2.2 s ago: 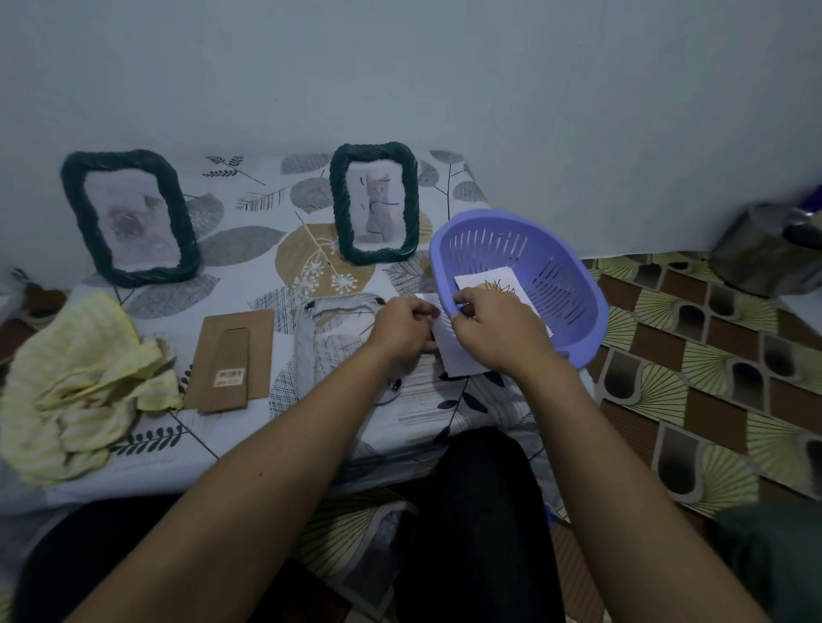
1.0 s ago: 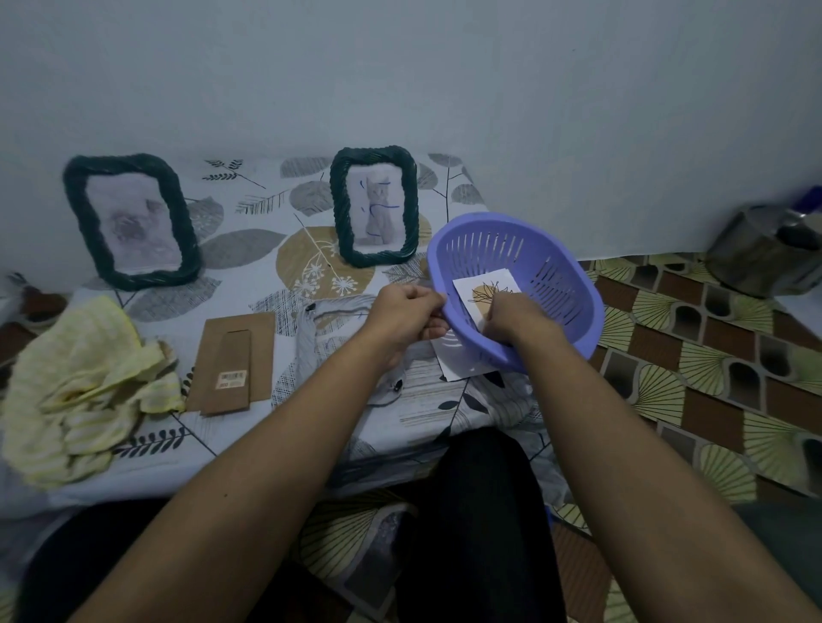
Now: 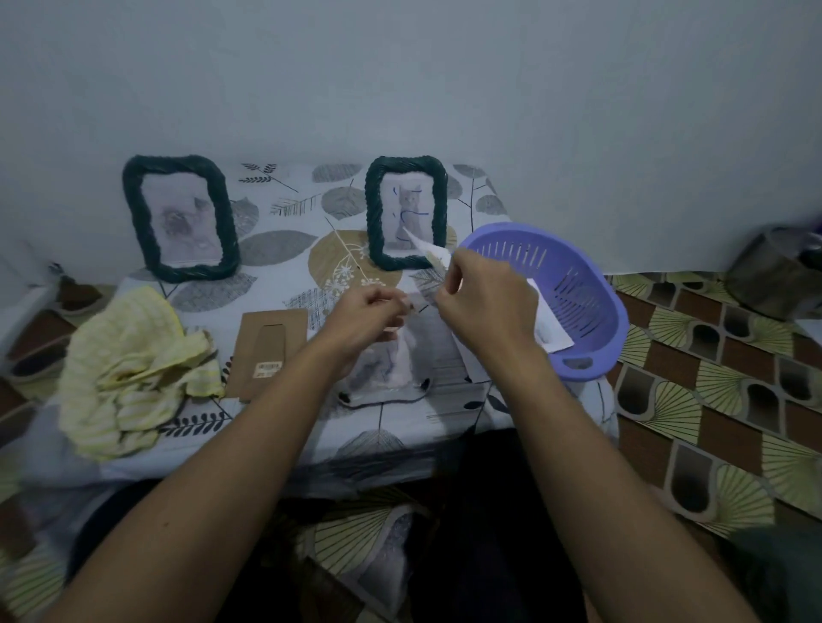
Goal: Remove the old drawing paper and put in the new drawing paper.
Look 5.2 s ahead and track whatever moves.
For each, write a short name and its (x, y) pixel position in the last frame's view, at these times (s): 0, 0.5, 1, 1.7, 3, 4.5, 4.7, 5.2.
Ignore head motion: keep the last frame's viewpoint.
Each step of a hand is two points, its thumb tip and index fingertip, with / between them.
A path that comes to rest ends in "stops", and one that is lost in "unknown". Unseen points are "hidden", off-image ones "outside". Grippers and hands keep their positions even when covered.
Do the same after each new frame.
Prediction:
drawing paper with orange plant design: (434, 256) (358, 312) (376, 343) (375, 348) (377, 343) hidden hidden hidden
brown cardboard back panel: (268, 352) (268, 352) (268, 352) (268, 352) (271, 351) (381, 337) (382, 341) (378, 347)
left hand: (404, 303)/(407, 302) (344, 336)/(332, 318) (358, 353)/(344, 338) (354, 347)/(342, 334) (261, 362)/(234, 367) (359, 343)/(347, 332) (361, 347)/(343, 335) (358, 354)/(342, 343)
right hand: (457, 277)/(458, 281) (383, 321)/(398, 316) (399, 358)/(409, 334) (402, 362)/(405, 330) (302, 374)/(306, 367) (414, 350)/(415, 358) stops

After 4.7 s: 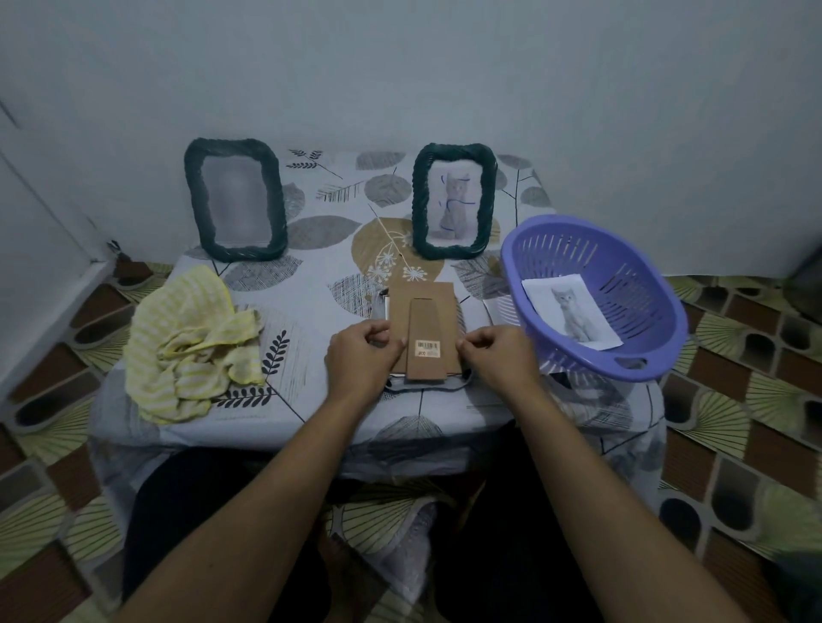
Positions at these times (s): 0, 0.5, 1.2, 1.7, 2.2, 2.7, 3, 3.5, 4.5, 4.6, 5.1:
gray picture frame: (426, 383) (426, 383) (419, 341) (411, 342) stops
brown cardboard back panel: (424, 329) (420, 335) (418, 339) (410, 341) (402, 342) stops
left hand: (404, 333)/(387, 320) (401, 340)/(385, 328) (380, 325)/(374, 314) (384, 320)/(377, 310) (389, 325)/(378, 315) (384, 311)/(370, 310) (383, 287)/(385, 283) (381, 290)/(384, 293) (364, 294)/(366, 281) (366, 311)/(359, 296) (397, 346)/(362, 306)
right hand: (458, 339)/(459, 349) (458, 343)/(458, 343) (452, 335)/(458, 317) (444, 340)/(446, 324) (410, 326)/(412, 300) (409, 329)/(412, 303) (412, 330)/(414, 304) (409, 332)/(411, 306) (409, 332)/(410, 308) (414, 328)/(410, 306) (417, 326)/(409, 307)

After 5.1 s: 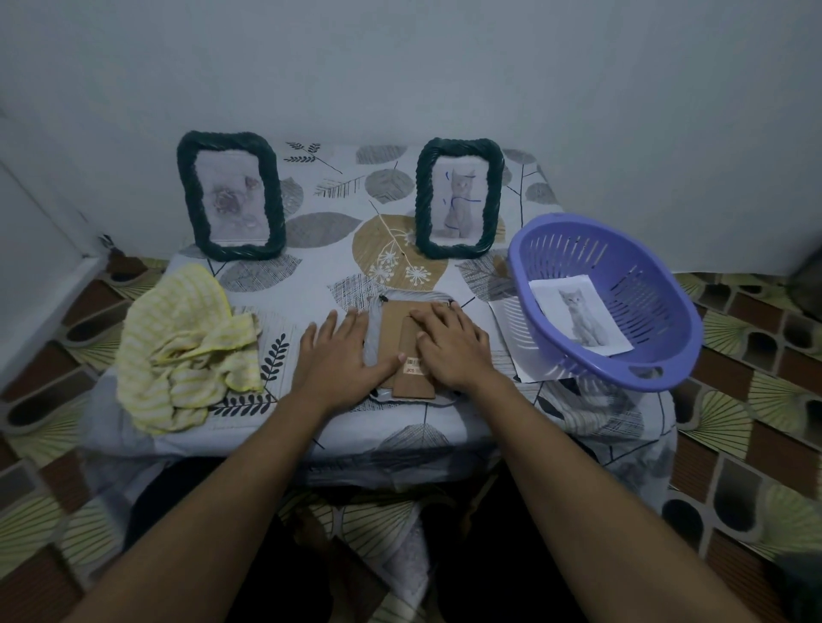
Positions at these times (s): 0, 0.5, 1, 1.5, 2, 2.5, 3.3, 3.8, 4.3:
left hand: (401, 351)/(364, 309) (403, 353)/(363, 308) (403, 353)/(363, 307) (402, 353)/(364, 308) (403, 352)/(365, 307) (390, 345)/(370, 303) (388, 391)/(384, 375) (383, 377)/(380, 376) (381, 354)/(378, 325)
right hand: (422, 330)/(413, 309) (451, 313)/(461, 297) (449, 312)/(457, 299) (445, 314)/(449, 305) (447, 329)/(454, 301) (431, 339)/(430, 312) stops

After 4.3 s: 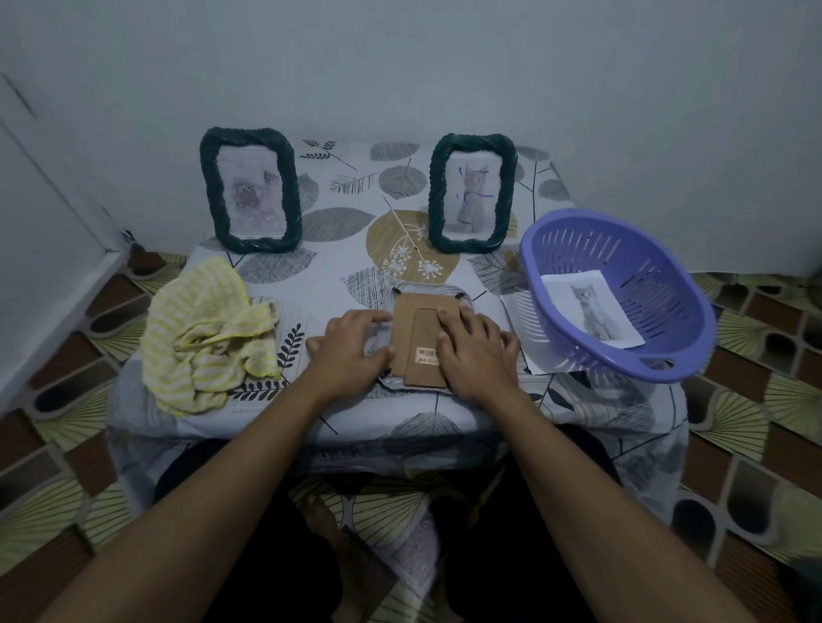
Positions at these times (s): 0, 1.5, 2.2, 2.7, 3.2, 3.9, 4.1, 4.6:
gray picture frame: (424, 339) (426, 339) (427, 339) (426, 339) (427, 339) (422, 337) (414, 337) (388, 314)
brown cardboard back panel: (423, 339) (425, 339) (426, 339) (425, 340) (426, 339) (421, 338) (412, 337) (392, 314)
left hand: (393, 344)/(391, 316) (412, 339)/(376, 310) (412, 339)/(375, 309) (412, 339)/(374, 308) (412, 339)/(375, 310) (410, 340)/(374, 334) (374, 324)/(371, 328) (356, 293)/(366, 275)
right hand: (443, 330)/(442, 306) (457, 369)/(470, 367) (463, 375)/(464, 369) (461, 373)/(462, 373) (459, 377)/(461, 372) (438, 348)/(437, 330) (430, 346)/(427, 328) (407, 312)/(398, 309)

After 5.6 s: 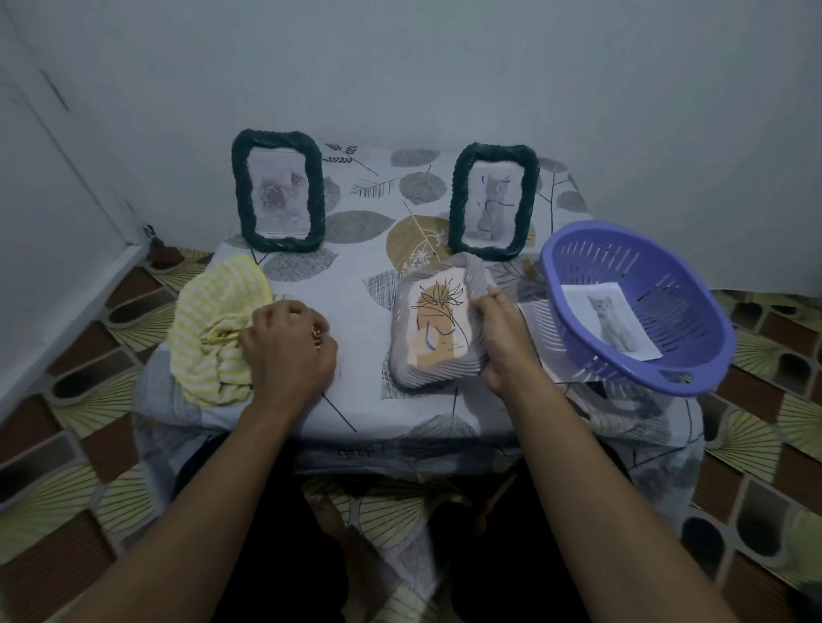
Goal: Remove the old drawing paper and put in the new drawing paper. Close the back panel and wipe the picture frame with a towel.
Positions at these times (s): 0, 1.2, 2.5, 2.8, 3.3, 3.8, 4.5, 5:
drawing paper with orange plant design: (438, 317) hidden (401, 306) (398, 294) (409, 281) (389, 323) (392, 339) (395, 351)
gray picture frame: (439, 321) (402, 320) (395, 316) (392, 315) (411, 293) (387, 321) (396, 304) (386, 314)
yellow striped towel: (225, 330) (295, 318) (334, 327) (328, 319) (335, 352) (334, 335) (339, 316) (345, 299)
left hand: (322, 340)/(319, 331) (380, 301)/(364, 256) (322, 309)/(320, 286) (364, 291)/(319, 245) (367, 308)/(363, 331) (343, 286)/(331, 289) (393, 311)/(375, 252) (381, 279)/(350, 227)
right hand: (469, 309)/(463, 296) (404, 305)/(402, 303) (436, 294)/(429, 292) (428, 280)/(422, 284) (459, 280)/(440, 274) (432, 305)/(418, 294) (418, 284)/(405, 292) (419, 290)/(400, 284)

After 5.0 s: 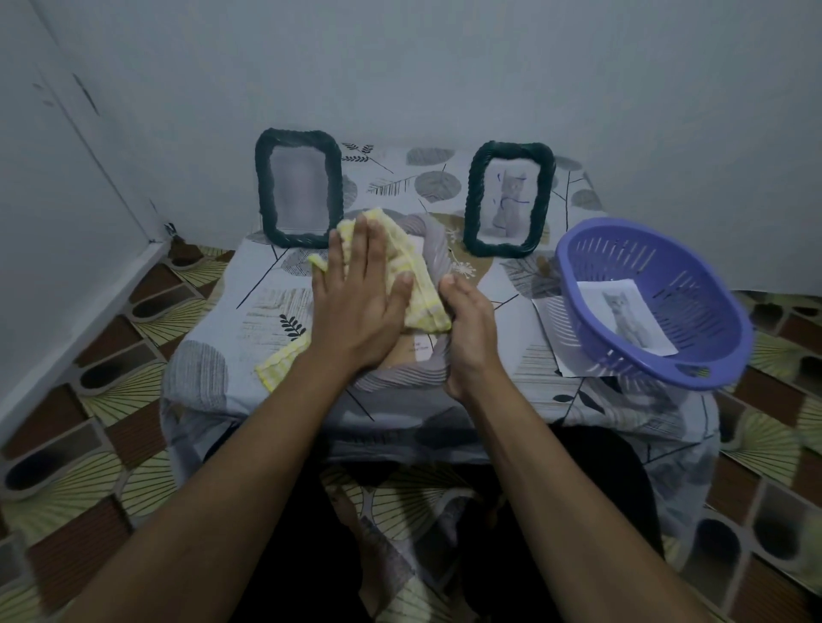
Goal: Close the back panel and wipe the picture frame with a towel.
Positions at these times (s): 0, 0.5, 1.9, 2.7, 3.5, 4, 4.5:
drawing paper with orange plant design: (414, 342) (427, 265) (434, 281) hidden hidden hidden (434, 281)
gray picture frame: (405, 306) (428, 280) (433, 294) (420, 335) (420, 342) (423, 318) (434, 290)
yellow striped towel: (366, 290) (366, 336) (363, 344) (378, 316) (377, 319) (369, 311) (359, 325)
left hand: (401, 271)/(371, 222) (412, 326)/(405, 277) (381, 301)/(370, 303) (423, 312)/(397, 255) (421, 326)/(422, 272) (415, 304)/(388, 261) (376, 308)/(348, 290)
right hand: (437, 282)/(419, 277) (467, 265)/(452, 258) (477, 282)/(462, 279) (441, 294)/(422, 292) (439, 303)/(420, 293) (444, 293)/(430, 304) (462, 301)/(467, 316)

